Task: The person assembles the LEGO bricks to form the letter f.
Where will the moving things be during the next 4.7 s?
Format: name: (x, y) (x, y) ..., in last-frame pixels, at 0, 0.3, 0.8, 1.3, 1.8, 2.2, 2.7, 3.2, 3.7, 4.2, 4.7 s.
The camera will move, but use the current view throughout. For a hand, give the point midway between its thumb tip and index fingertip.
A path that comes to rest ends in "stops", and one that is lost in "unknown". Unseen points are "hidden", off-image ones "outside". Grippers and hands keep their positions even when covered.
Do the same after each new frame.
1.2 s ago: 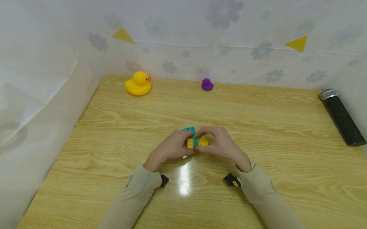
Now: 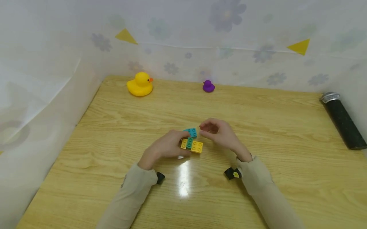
teal curved LEGO brick: (191, 132) (191, 132) (190, 132) (191, 132) (197, 126) (203, 128) (204, 131) (202, 134) stops
right hand: (202, 130) (195, 129) (193, 132) (194, 133) (200, 126) (205, 127) (206, 132) (207, 132) (205, 132) (205, 137) (204, 138)

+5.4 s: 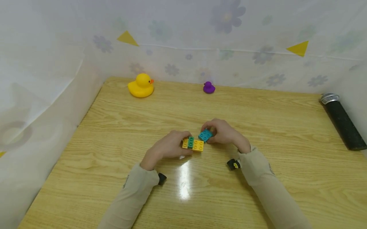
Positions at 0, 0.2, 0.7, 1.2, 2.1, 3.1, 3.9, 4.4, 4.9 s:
teal curved LEGO brick: (205, 135) (205, 134) (208, 128) (205, 130) (199, 138) (198, 139) (198, 140) (198, 139) (197, 132)
left hand: (194, 147) (194, 147) (194, 147) (194, 147) (195, 147) (196, 148) (196, 148) (194, 145) (194, 139)
right hand: (206, 137) (207, 135) (208, 128) (204, 132) (197, 140) (198, 141) (197, 141) (197, 142) (200, 138)

